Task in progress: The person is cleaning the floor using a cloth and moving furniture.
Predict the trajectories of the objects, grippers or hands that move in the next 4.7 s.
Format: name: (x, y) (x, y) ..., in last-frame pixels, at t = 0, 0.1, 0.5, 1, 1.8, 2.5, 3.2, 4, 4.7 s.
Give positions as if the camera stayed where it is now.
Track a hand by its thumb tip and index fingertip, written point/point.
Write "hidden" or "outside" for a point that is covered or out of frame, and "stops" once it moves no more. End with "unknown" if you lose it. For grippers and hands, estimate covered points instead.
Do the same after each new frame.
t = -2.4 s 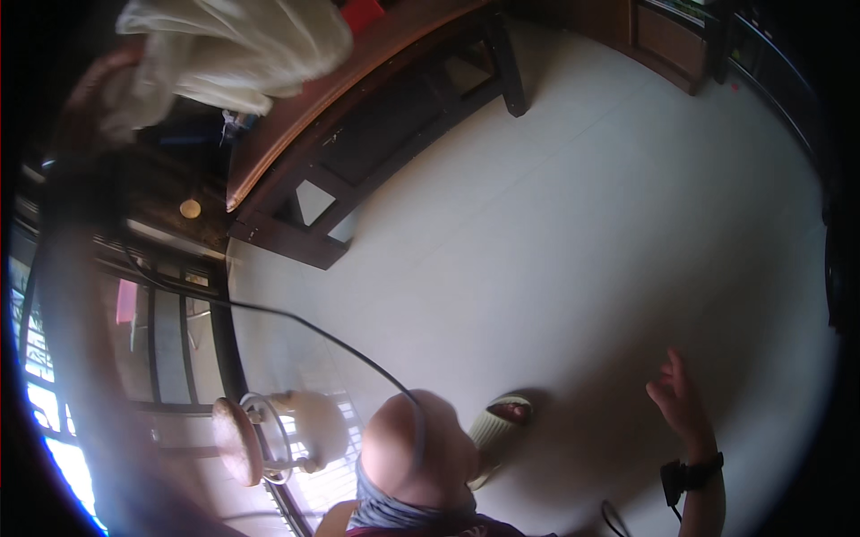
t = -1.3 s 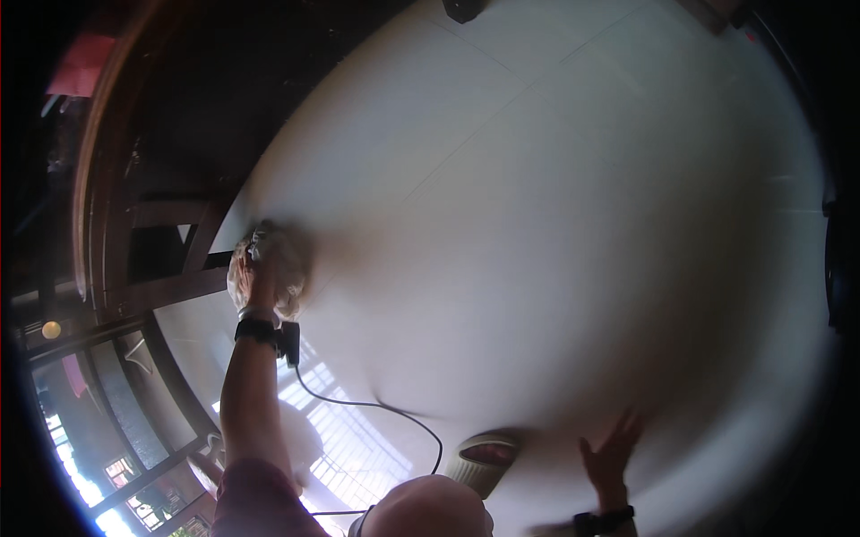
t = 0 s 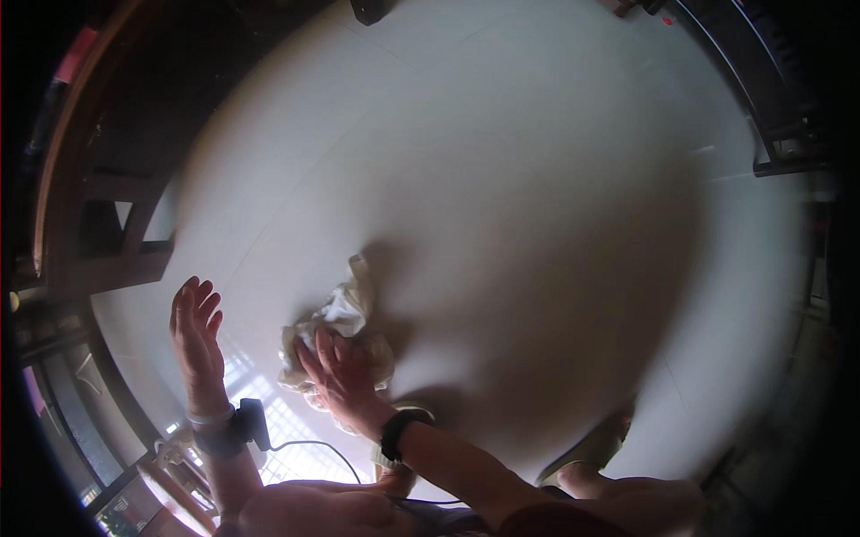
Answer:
white cloth: (336, 336) (347, 334) (654, 320) (383, 203) (694, 295) (315, 148) (577, 86) outside (648, 75)
left hand: (181, 286)/(196, 270) (204, 282)/(215, 270) (299, 262)/(298, 250) (296, 270)/(292, 258) (334, 219)/(296, 203) (372, 232)/(322, 204) (339, 251)/(299, 219) (432, 134)/(353, 131) (427, 135)/(354, 133)
right hand: (324, 384)/(306, 334) (334, 387)/(315, 337) (649, 308)/(659, 291) (362, 293)/(349, 250) (698, 278)/(713, 284) (311, 189)/(290, 139) (573, 87)/(589, 73) (445, 9)/outside (641, 78)/(663, 86)

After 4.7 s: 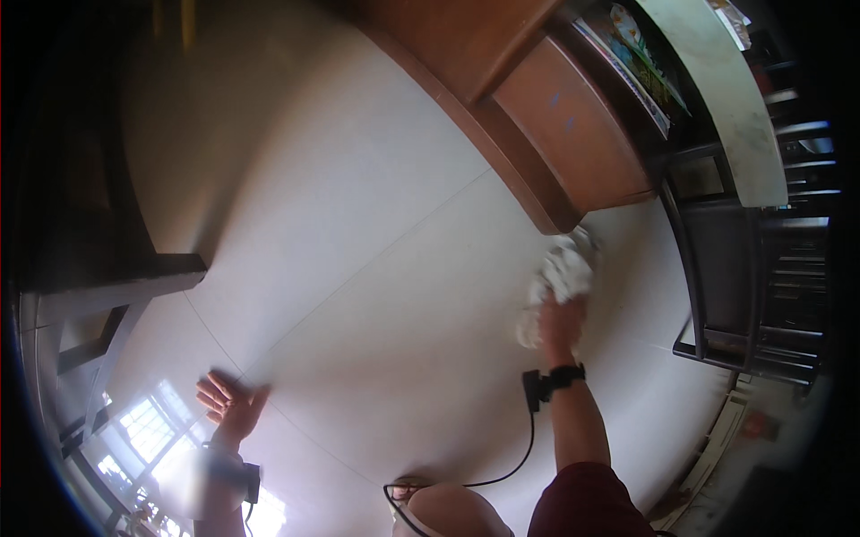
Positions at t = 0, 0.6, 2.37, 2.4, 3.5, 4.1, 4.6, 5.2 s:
white cloth: (560, 282) (377, 251) (265, 194) (253, 184) (363, 103) (229, 187) (504, 336) (414, 332)
left hand: (268, 390)/(209, 373) (280, 387)/(222, 375) (256, 320)/(229, 333) (260, 318)/(229, 332) (251, 320)/(244, 329) (255, 325)/(233, 346) (237, 320)/(204, 338) (265, 292)/(226, 295)
right hand: (546, 291)/(576, 294) (375, 304)/(379, 255) (235, 220)/(232, 175) (228, 210)/(227, 165) (314, 100)/(360, 80) (229, 214)/(206, 193) (474, 373)/(493, 344) (384, 411)/(407, 372)

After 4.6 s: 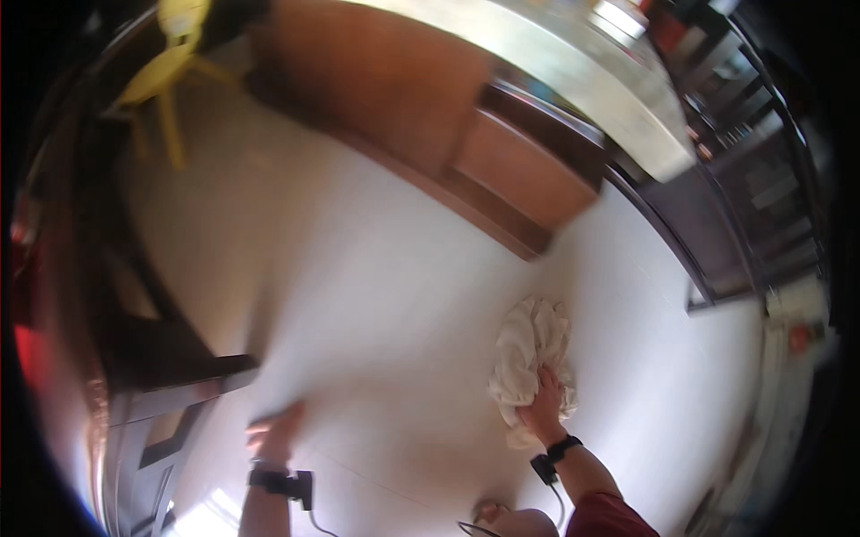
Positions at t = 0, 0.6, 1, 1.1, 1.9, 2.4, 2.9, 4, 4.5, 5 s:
white cloth: (532, 362) (454, 381) (634, 416) (638, 407) (584, 252) (638, 409) (572, 280) (584, 276) (588, 265) (584, 231)
left hand: (296, 407)/(266, 429) (316, 378)/(279, 388) (512, 380)/(457, 351) (523, 382)/(465, 353) (525, 394)/(467, 366) (539, 392)/(477, 367) (542, 391)/(479, 373) (539, 399)/(474, 386) (538, 392)/(471, 380) (536, 399)/(473, 387)
right hand: (515, 399)/(523, 370) (447, 452)/(458, 411) (624, 421)/(646, 415) (636, 403)/(659, 394) (588, 269)/(602, 251) (650, 396)/(656, 401) (576, 302)/(596, 264) (606, 219)/(606, 221) (605, 295)/(614, 266) (587, 211)/(597, 202)

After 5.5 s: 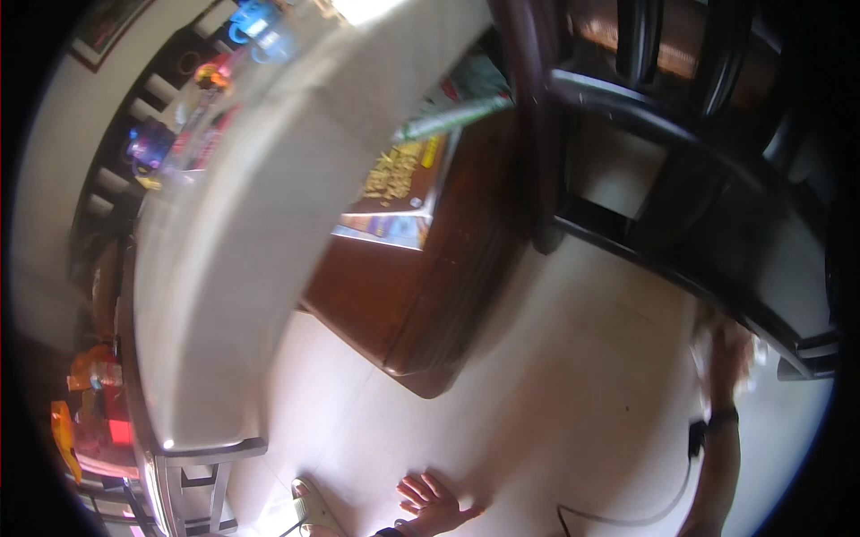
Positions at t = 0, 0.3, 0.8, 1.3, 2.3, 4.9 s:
white cloth: (723, 349) (727, 506) (534, 385) (723, 392) (662, 454) hidden
left hand: (485, 506)/(425, 474) (486, 501)/(429, 471) (470, 496)/(408, 462) (498, 452)/(446, 417) (550, 408)/(516, 374) (700, 466)/(675, 447)
right hand: (714, 332)/(725, 326) outside (515, 444)/(522, 406) (720, 395)/(744, 378) (647, 479)/(678, 455) unknown

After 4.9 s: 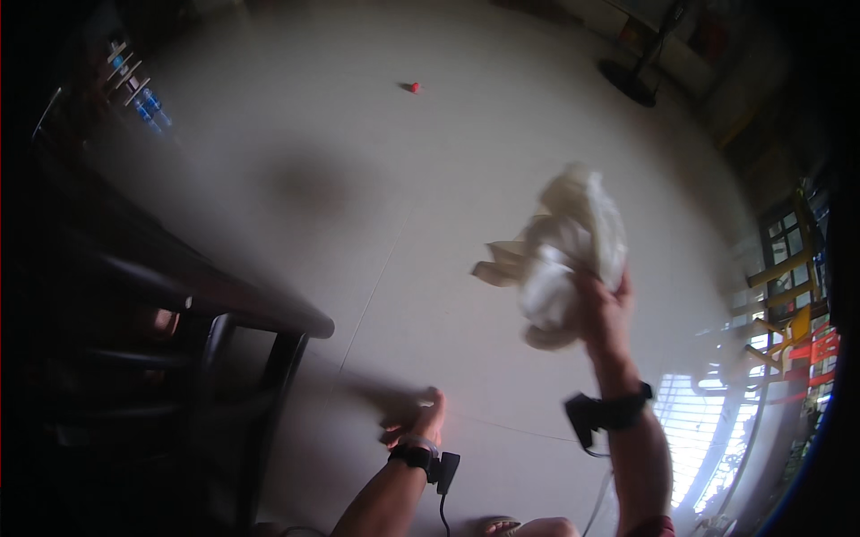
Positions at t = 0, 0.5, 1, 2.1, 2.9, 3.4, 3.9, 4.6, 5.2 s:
white cloth: (564, 255) (665, 480) (649, 355) (697, 367) (716, 328) (693, 294) (575, 227) (643, 261) (632, 242)
left hand: (441, 390)/(421, 407) (416, 389)/(407, 395) (435, 400)/(425, 395) (528, 334)/(502, 338) (511, 341)/(499, 349) (498, 368)/(467, 372) (518, 358)/(524, 339) (524, 353)/(500, 343) (499, 350)/(475, 342)
right hand: (582, 277)/(593, 246) (674, 482)/(681, 476) (634, 359)/(647, 349) (685, 362)/(698, 366) (733, 348)/(726, 341) (687, 289)/(697, 291) (614, 199)/(602, 196) (695, 285)/(705, 290) (636, 235)/(631, 217)

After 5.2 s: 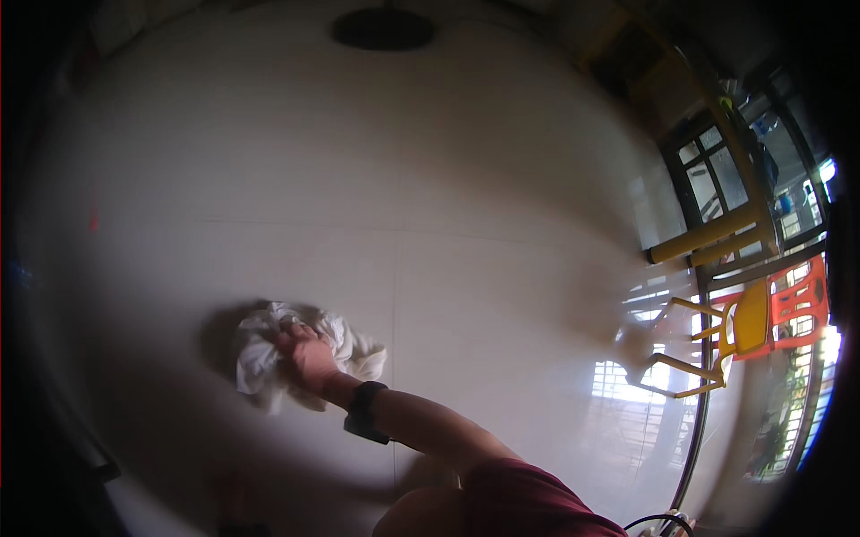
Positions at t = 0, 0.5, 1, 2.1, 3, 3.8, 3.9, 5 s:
white cloth: (302, 352) (608, 319) (581, 228) hidden (586, 360) (639, 380) (639, 380) (633, 420)
small yellow plastic chair: (742, 329) (742, 329) (742, 329) (742, 329) (742, 329) (728, 329) (727, 330) (730, 423)
left hand: (236, 478)/(217, 470) (335, 359)/(279, 359) (287, 385)/(268, 360) (366, 292)/(314, 287) (460, 253)/(391, 252) (426, 238)/(367, 233) (424, 243)/(367, 233) (453, 266)/(413, 253)
right hand: (281, 358)/(266, 330) (619, 339)/(628, 329) (567, 232)/(576, 226) (615, 349)/(624, 340) (604, 356)/(606, 354) (653, 369)/(665, 358) (654, 368)/(663, 359) (655, 409)/(661, 413)

